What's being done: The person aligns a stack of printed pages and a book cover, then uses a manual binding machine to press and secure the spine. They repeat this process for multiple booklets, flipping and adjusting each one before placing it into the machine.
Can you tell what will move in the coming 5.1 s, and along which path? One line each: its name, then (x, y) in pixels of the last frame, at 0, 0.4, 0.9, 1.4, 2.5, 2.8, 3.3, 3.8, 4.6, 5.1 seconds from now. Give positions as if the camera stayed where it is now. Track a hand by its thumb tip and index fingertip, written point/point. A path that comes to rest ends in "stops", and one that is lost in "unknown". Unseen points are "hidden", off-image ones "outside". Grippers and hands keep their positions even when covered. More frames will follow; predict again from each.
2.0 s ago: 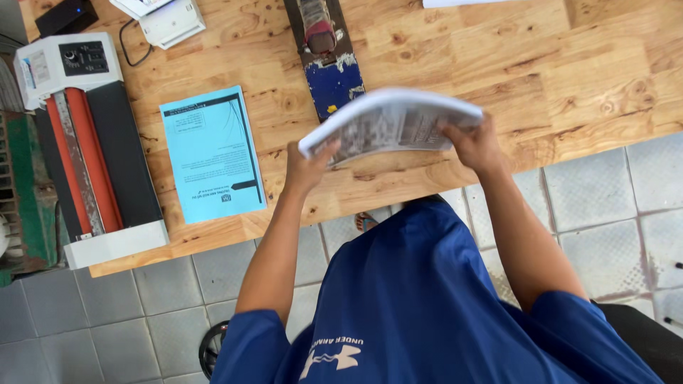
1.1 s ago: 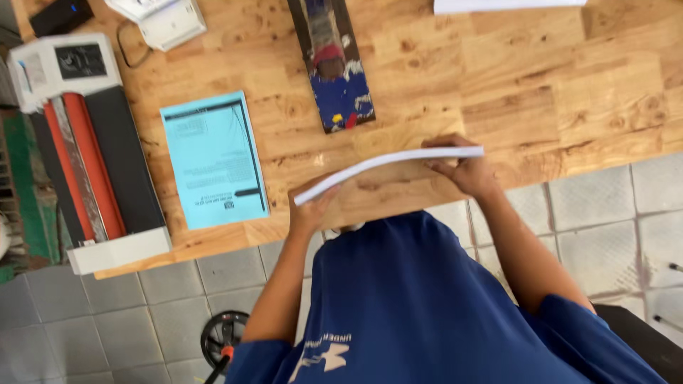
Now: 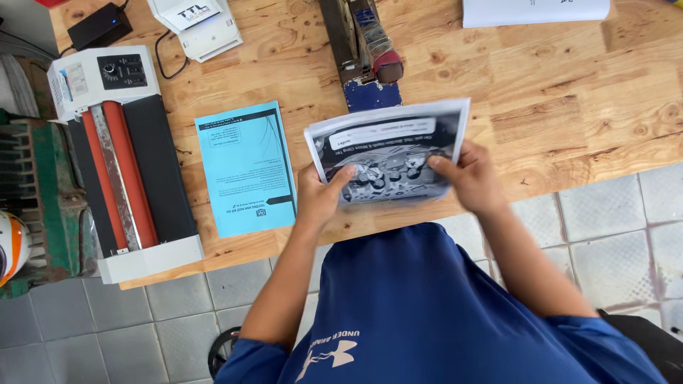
stack of printed pages: (388, 151) (403, 169) (407, 147) (439, 168) (412, 153) (383, 188) (388, 148) (383, 172) (385, 165) (401, 154)
left hand: (354, 166)/(352, 159) (368, 196)/(357, 174) (421, 243)/(420, 214) (512, 259)/(536, 122) (405, 141)/(395, 134) (328, 180)/(311, 179) (331, 191)/(324, 186) (337, 202)/(335, 187) (337, 198)/(333, 186) (355, 204)/(340, 174)
right hand: (433, 157)/(432, 152) (422, 192)/(434, 171) (390, 221)/(423, 166) (404, 197)/(449, 142) (400, 215)/(456, 135) (450, 167)/(492, 129) (447, 168)/(447, 151) (448, 151)/(454, 123) (450, 144)/(448, 132) (457, 172)/(468, 150)

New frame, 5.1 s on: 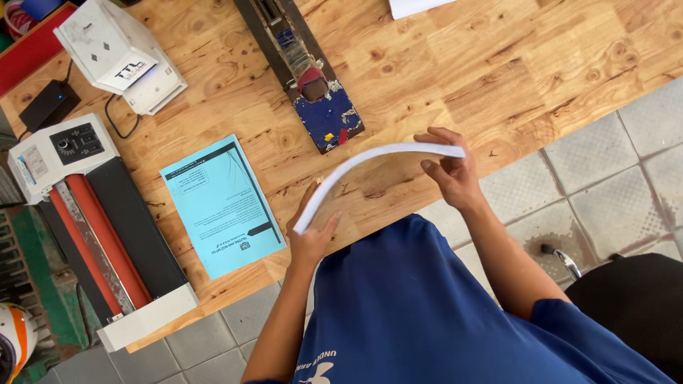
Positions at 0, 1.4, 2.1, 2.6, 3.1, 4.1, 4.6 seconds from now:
stack of printed pages: (368, 156) (345, 154) (341, 147) (377, 153) (363, 149) (347, 161) (357, 176)
left hand: (337, 214)/(314, 189) (369, 223)/(360, 219) (378, 238)/(350, 178) (414, 220)/(425, 121) (406, 215)/(405, 120) (321, 227)/(306, 207) (306, 206)/(304, 199)
right hand: (427, 162)/(433, 138) (385, 222)/(404, 154) (374, 203)/(406, 144) (377, 207)/(415, 131) (378, 205)/(415, 128) (405, 146)/(413, 133) (386, 212)/(378, 141)

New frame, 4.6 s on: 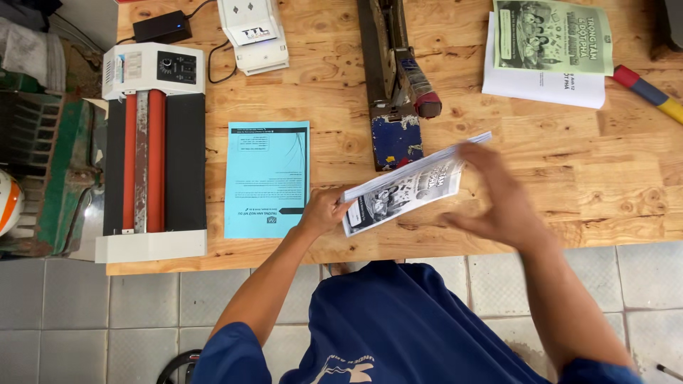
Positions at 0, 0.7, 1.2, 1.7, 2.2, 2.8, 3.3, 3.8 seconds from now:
stack of printed pages: (408, 190) (397, 203) (416, 183) (410, 165) (444, 179) (416, 189) (389, 197) (391, 199)
left hand: (352, 199)/(351, 192) (360, 233)/(362, 191) (395, 219)/(377, 188) (404, 243)/(401, 188) (477, 237)/(507, 139) (418, 164)/(408, 156) (324, 197)/(319, 199) (340, 225)/(337, 209)
right hand: (444, 218)/(465, 154) (433, 185)/(430, 175) (415, 219)/(429, 188) (398, 222)/(422, 201) (402, 218)/(455, 172) (420, 233)/(469, 172) (465, 211)/(465, 199) (456, 195)/(464, 175)

